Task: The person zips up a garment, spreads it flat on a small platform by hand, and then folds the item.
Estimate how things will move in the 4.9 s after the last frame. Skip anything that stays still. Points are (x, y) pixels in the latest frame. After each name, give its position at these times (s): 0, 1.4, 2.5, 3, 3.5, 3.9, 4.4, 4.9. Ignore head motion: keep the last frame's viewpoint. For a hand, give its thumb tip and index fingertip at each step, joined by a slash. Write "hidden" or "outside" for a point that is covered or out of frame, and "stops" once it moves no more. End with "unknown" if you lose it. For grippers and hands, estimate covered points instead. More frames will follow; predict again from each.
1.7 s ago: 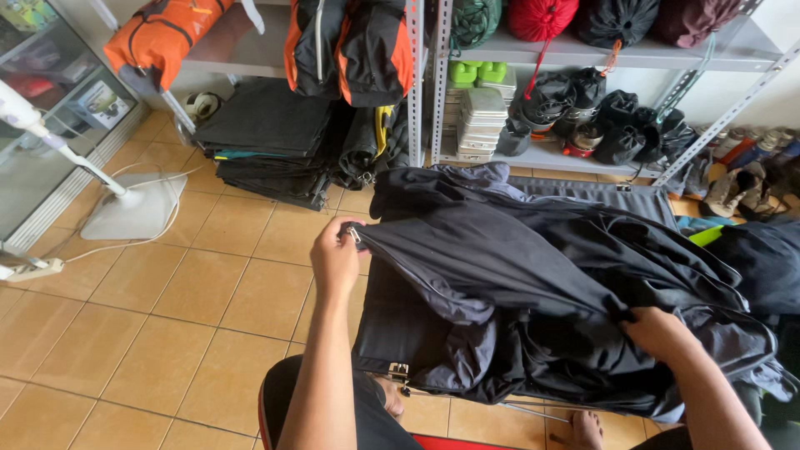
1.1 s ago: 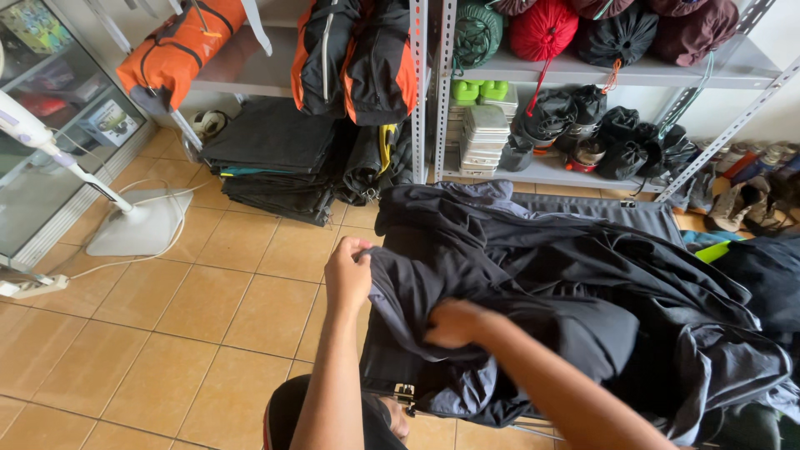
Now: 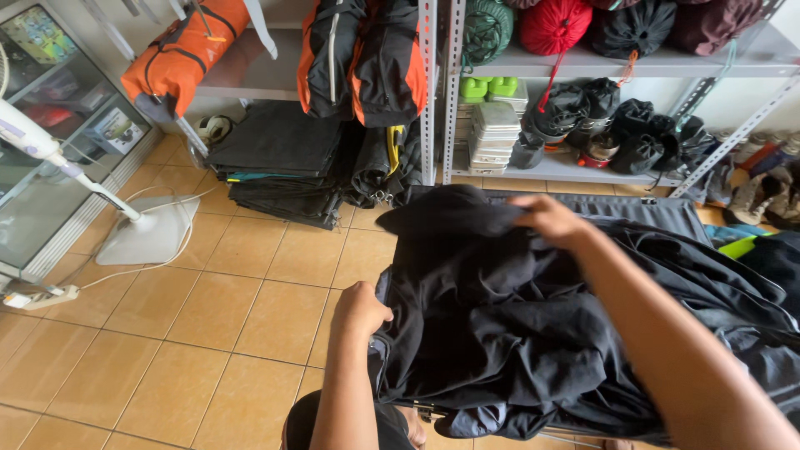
black and grey zippered garment: (556, 319) (575, 321) (560, 319) (557, 317) (588, 327) (587, 326) (587, 319) (586, 318)
left hand: (386, 321)/(373, 304) (377, 278)/(386, 275) (382, 271)/(396, 269) (383, 284)/(396, 261) (431, 271)/(435, 252) (438, 277)/(434, 251) (396, 253)/(400, 246) (376, 260)/(357, 241)
right hand: (510, 224)/(495, 212) (692, 258)/(692, 257) (604, 357)/(587, 344) (567, 296)/(550, 293) (421, 342)/(430, 316) (445, 275)/(444, 268) (438, 288)/(435, 284) (435, 292)/(431, 297)

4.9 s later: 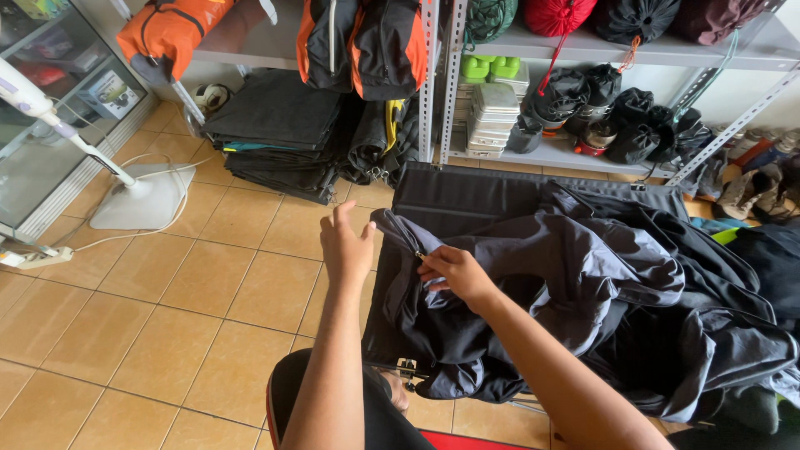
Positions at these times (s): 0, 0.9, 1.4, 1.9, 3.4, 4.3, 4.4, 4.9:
black and grey zippered garment: (569, 288) (585, 291) (566, 292) (551, 292) (558, 290) (572, 273) (571, 272) (569, 283)
left hand: (371, 224)/(352, 205) (368, 222)/(367, 224) (391, 257)/(363, 226) (424, 282)/(433, 277) (395, 247)/(402, 244) (397, 251)/(405, 245) (392, 252)/(400, 245) (389, 253)/(398, 249)
right hand: (426, 259)/(423, 264) (444, 291)/(447, 302) (459, 362)/(465, 325) (479, 294)/(473, 278) (535, 279)/(536, 281) (519, 301)/(527, 279) (517, 311)/(518, 302) (526, 312)/(539, 309)

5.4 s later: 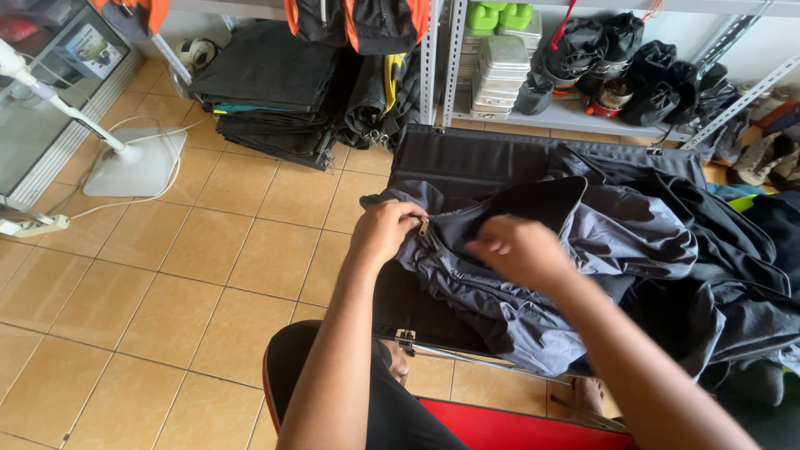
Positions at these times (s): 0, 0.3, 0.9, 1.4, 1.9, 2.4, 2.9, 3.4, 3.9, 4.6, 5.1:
black and grey zippered garment: (581, 256) (580, 263) (581, 260) (581, 256) (596, 264) (590, 258) stops
left hand: (417, 222)/(426, 216) (425, 234)/(431, 229) (435, 240)/(450, 218) (433, 240)/(449, 213) (427, 229)/(443, 208) (412, 221)/(424, 215) (441, 220)/(445, 215) (462, 220)/(463, 214) (460, 239)/(472, 227) (463, 235)/(476, 230) (468, 250)/(482, 233)
right hand: (473, 250)/(480, 244) (434, 243)/(437, 246) (465, 235)/(466, 245) (480, 236)/(475, 248) (494, 237)/(491, 250) (503, 239)/(500, 250) (499, 239)/(496, 255) (484, 237)/(483, 251) (484, 242)/(482, 257) (488, 246)/(486, 261) (501, 251)/(496, 265)

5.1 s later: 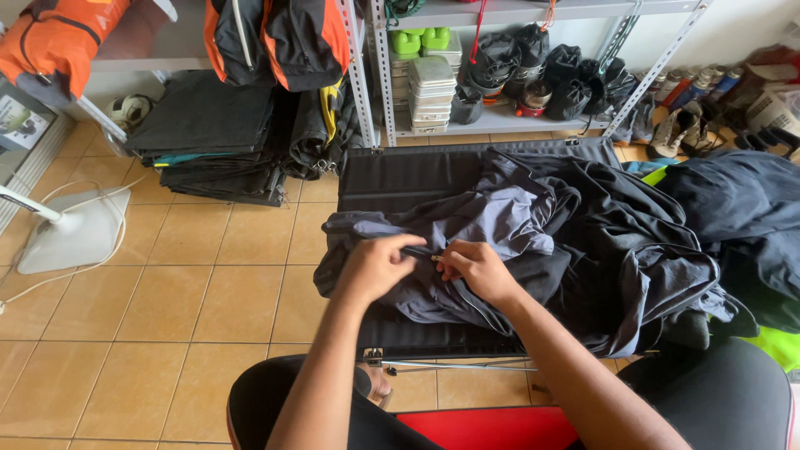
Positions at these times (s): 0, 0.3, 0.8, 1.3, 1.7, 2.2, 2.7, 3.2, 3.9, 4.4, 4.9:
black and grey zippered garment: (519, 250) (527, 250) (523, 249) (546, 246) (537, 253) (534, 241) (530, 240) stops
left hand: (412, 262)/(422, 243) (392, 244)/(395, 238) (435, 277)/(437, 271) (485, 304)/(488, 295) (483, 293)/(487, 284) (416, 261)/(427, 239) (493, 288)/(495, 287) (492, 285)/(500, 280) (512, 277)/(514, 270) (495, 279)/(509, 273) (462, 262)/(476, 262)
right hand: (444, 257)/(442, 271) (449, 257)/(448, 275) (465, 285)/(468, 294) (512, 302)/(506, 307) (521, 287)/(518, 295) (520, 270)/(519, 275) (520, 289)/(530, 300) (528, 284)/(541, 290) (532, 270)/(540, 280) (536, 271)/(544, 277) (545, 264)/(546, 265)

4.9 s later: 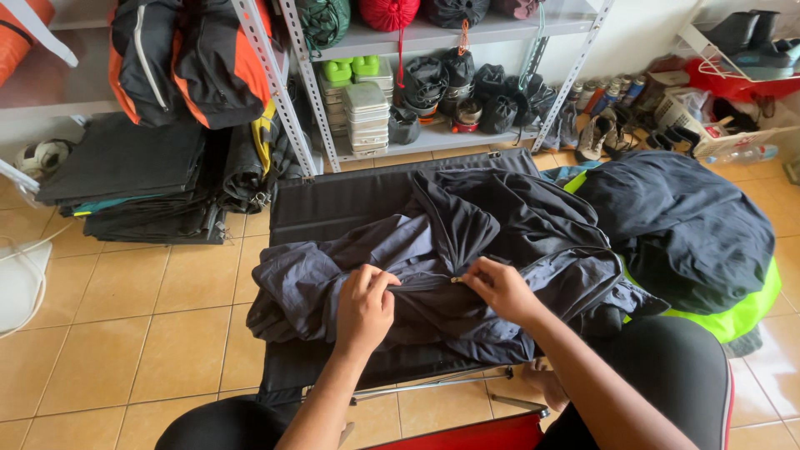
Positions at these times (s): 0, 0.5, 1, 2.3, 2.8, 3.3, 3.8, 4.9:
black and grey zippered garment: (444, 265) (452, 261) (462, 262) (456, 271) (453, 276) stops
left hand: (383, 291)/(395, 289) (412, 291)/(410, 287) (337, 274)/(344, 256) (370, 298)/(379, 294) (374, 297)/(381, 287) (369, 303)/(376, 299) (370, 299)/(379, 296) (356, 294)/(364, 280)
right hand: (467, 281)/(468, 282) (462, 280)/(464, 279) (460, 277)/(458, 276) (508, 240)/(503, 222) (514, 255)/(527, 256) (496, 278)/(499, 243) (503, 240)/(503, 237) (508, 303)/(513, 290)

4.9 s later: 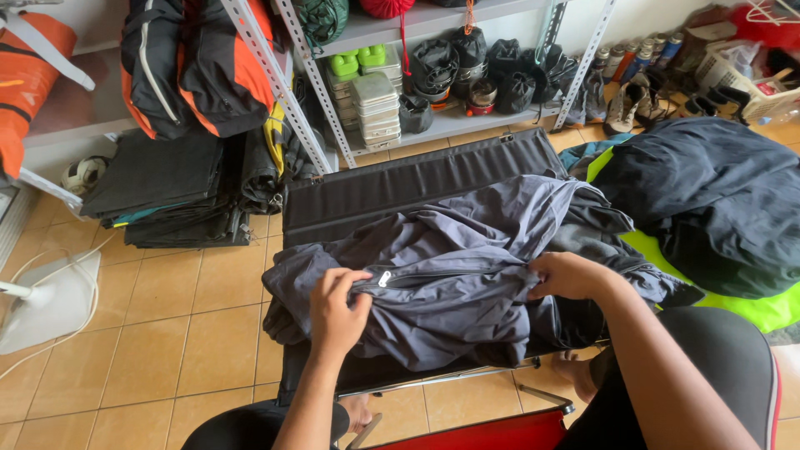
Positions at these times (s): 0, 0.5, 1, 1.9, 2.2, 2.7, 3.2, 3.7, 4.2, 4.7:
left hand: (363, 294)/(369, 281) (401, 305)/(399, 298) (419, 310)/(421, 305) (419, 305)/(419, 298) (401, 295)/(404, 288) (362, 285)/(364, 259) (424, 297)/(424, 288) (339, 272)/(339, 266) (437, 306)/(436, 278) (426, 298)/(428, 294)
right hand: (525, 296)/(531, 281) (471, 274)/(469, 268) (428, 307)/(429, 297) (434, 299)/(445, 302) (451, 275)/(455, 277) (458, 272)/(457, 272) (446, 288)/(447, 287) (463, 268)/(460, 268) (445, 292)/(443, 291) (437, 308)/(433, 290)

